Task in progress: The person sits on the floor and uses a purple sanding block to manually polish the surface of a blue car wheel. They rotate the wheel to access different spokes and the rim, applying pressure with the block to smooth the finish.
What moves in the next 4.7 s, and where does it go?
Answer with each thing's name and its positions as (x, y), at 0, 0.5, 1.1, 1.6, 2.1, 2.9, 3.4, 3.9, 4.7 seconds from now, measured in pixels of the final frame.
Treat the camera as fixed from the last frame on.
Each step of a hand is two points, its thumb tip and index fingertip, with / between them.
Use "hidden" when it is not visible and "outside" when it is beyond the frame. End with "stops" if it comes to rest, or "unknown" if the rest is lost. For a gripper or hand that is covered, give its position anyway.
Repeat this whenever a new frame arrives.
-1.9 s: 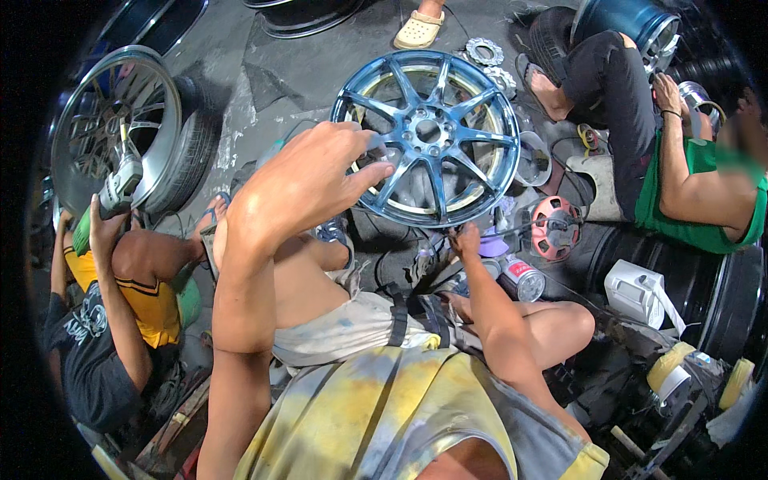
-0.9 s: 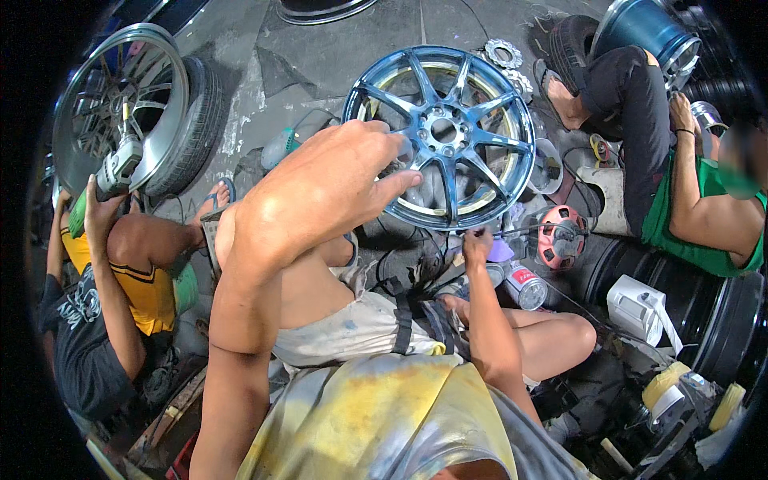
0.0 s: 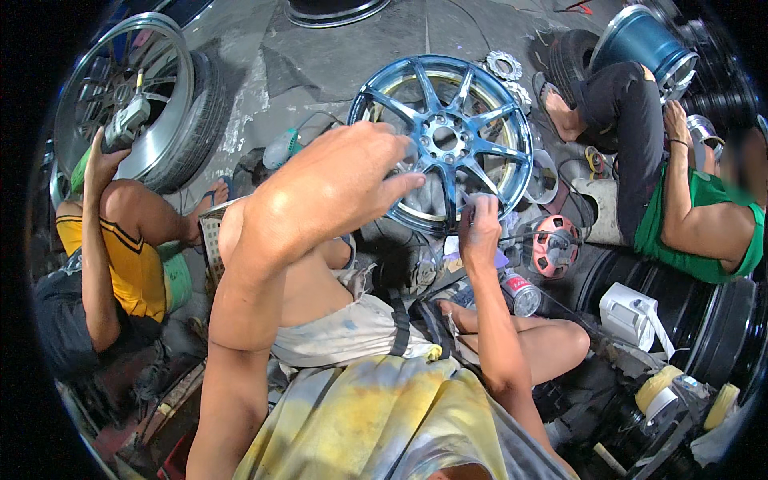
small folded purple sandpaper: (469, 206) (457, 182) (452, 199) (445, 170) (433, 171) (399, 205) (378, 190) hidden hidden
left hand: (411, 182)/(395, 161) (390, 193)/(377, 163) (388, 178)/(368, 157) (378, 178)/(363, 159) (372, 193)/(356, 165) (356, 178)/(339, 161) (338, 173)/(325, 148) (347, 173)/(338, 150) (377, 157)/(372, 136)
right hand: (469, 211)/(470, 203) (453, 192)/(453, 174) (458, 202)/(453, 193) (444, 182)/(442, 166) (427, 185)/(424, 169) (420, 217)/(407, 198) (380, 203)/(376, 189) (374, 185)/(363, 170) (371, 183)/(363, 171)

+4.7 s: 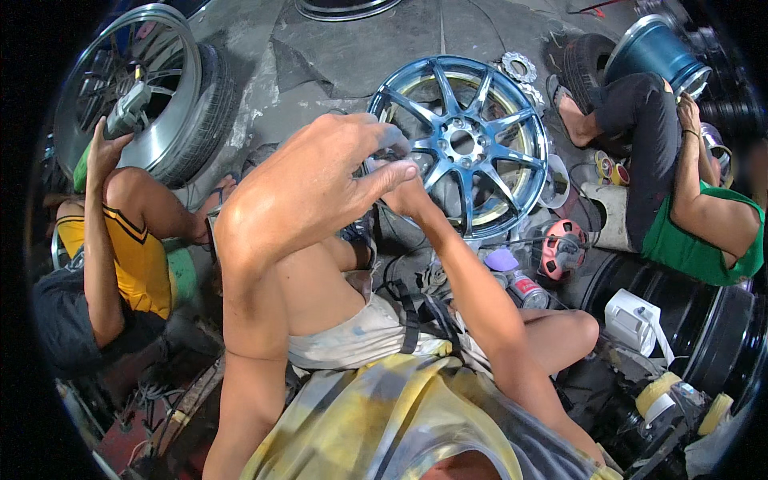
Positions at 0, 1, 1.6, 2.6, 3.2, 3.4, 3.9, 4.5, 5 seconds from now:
small folded purple sandpaper: hidden hidden (390, 200) (539, 219) hidden hidden hidden hidden hidden
purple sanding pad: (500, 259) (500, 259) (500, 259) (500, 259) (500, 259) (504, 257) (503, 254) (546, 210) (493, 221)
left hand: (401, 171)/(392, 146) (382, 164)/(374, 142) (369, 157)/(362, 139) (402, 182)/(385, 171) (351, 202)/(354, 184) (391, 231)/(392, 217) (377, 199)/(378, 196) (389, 211)/(386, 204) (464, 194)/(451, 193)
right hand: (380, 185)/(371, 173) (378, 174)/(380, 180) (386, 208)/(388, 189) (533, 222)/(524, 222) (461, 236)/(472, 242) (467, 239)/(467, 244) (492, 233)/(494, 232) (527, 206)/(525, 203) (476, 201)/(472, 194)

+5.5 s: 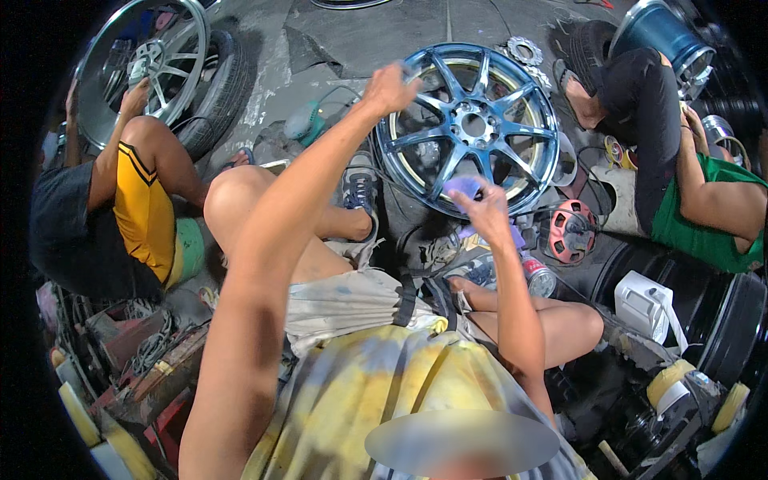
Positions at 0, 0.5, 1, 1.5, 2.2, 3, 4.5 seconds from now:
purple sanding pad: (462, 188) (425, 193) (407, 172) (414, 182) (431, 187) (427, 186) (414, 177)
left hand: (424, 87)/(406, 80) (388, 97)/(378, 119) (391, 98)/(380, 119) (390, 97)/(380, 117) (391, 98)/(383, 118) (390, 100)/(381, 117) (383, 99)/(379, 116)
right hand: (452, 194)/(456, 184) (424, 198)/(423, 192) (410, 180)/(409, 177) (410, 183)/(411, 182) (427, 190)/(433, 189) (419, 188)/(429, 189) (406, 179)/(416, 177)

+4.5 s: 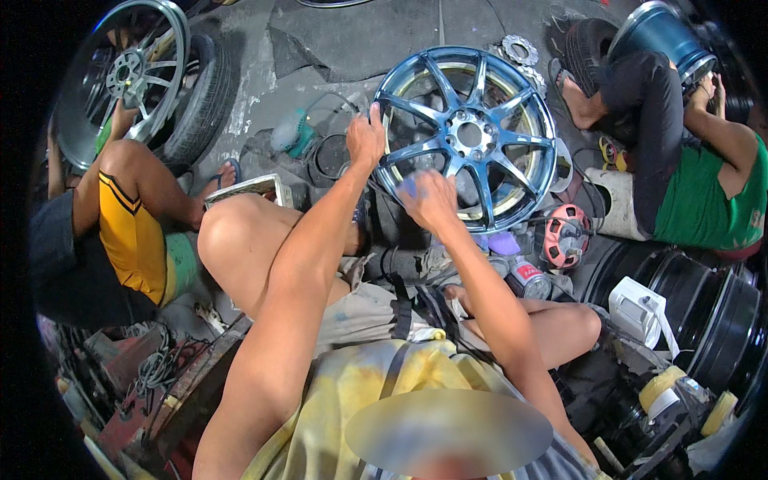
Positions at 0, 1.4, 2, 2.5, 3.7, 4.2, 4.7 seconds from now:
purple sanding pad: (409, 187) (426, 200) (404, 165) (544, 232) (500, 245) stops
left hand: (375, 104)/(370, 120) (380, 100)/(373, 116) (382, 99)/(374, 116) (377, 181)/(375, 164) (411, 312)/(412, 303) (419, 327)/(424, 314) (421, 337)/(425, 325)
right hand: (401, 190)/(411, 187) (418, 205)/(428, 189) (401, 175)/(411, 169) (529, 227)/(539, 230) (459, 248)/(464, 246) (521, 225)/(529, 224) (450, 241)/(458, 242)

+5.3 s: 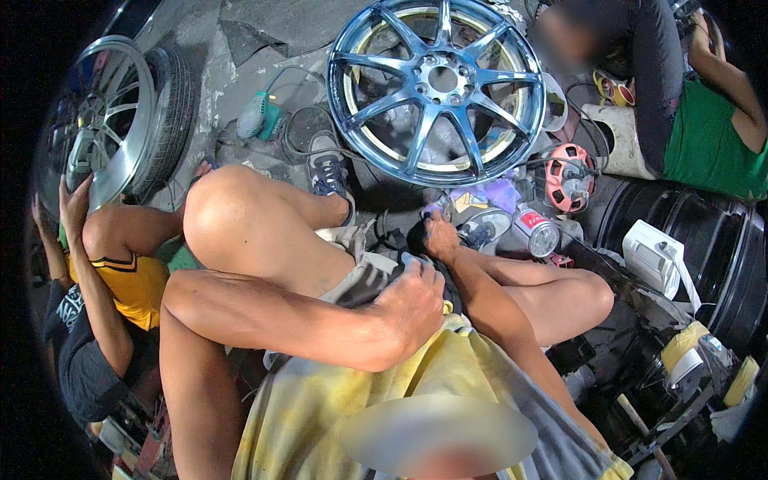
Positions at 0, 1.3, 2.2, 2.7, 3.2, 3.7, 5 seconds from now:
worn gray sandpaper sheet: hidden hidden hidden (485, 192) (464, 204) (446, 217) (435, 241)
left hand: (407, 316)/(410, 299) (411, 304)/(415, 288) (418, 305)/(424, 286) (447, 233)/(437, 217) (457, 224)/(440, 209) (445, 224)/(446, 225) (444, 223)/(441, 223)
right hand: (426, 235)/(429, 228) (520, 194)/(532, 190) (518, 181)/(524, 175) (500, 200)/(498, 194) (476, 214)/(470, 207) (460, 207)/(463, 204) (453, 232)/(453, 232)

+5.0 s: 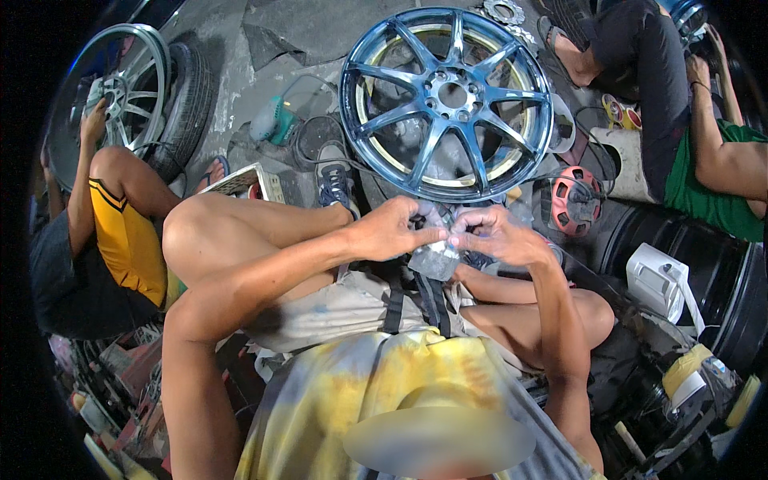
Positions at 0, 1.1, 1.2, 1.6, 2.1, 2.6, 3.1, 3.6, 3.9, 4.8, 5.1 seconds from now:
worn gray sandpaper sheet: (434, 253) (437, 228) (434, 224) (404, 193) (432, 195) (444, 218) hidden hidden hidden hidden hidden
torn gray sandpaper scrap: hidden hidden hidden (467, 216) (502, 207) (524, 202) (539, 198) (512, 206) (522, 207) (514, 208) (513, 203)
left hand: (444, 236)/(441, 236) (447, 197)/(439, 194) (439, 194)/(431, 193) (422, 169)/(417, 171) (420, 176)/(425, 178) (425, 211)/(418, 193) (411, 311)/(418, 298) (406, 307)/(411, 292) (410, 299)/(414, 287) (408, 283)/(409, 274) (405, 290)/(409, 280)
right hand: (453, 244)/(453, 246) (439, 229)/(446, 223) (439, 225)/(449, 218) (463, 217)/(472, 219) (454, 220)/(464, 208) (448, 231)/(453, 226) (533, 199)/(545, 191) (502, 201)/(503, 202) (521, 206)/(525, 204) (520, 201)/(520, 204) (520, 195)/(522, 196)

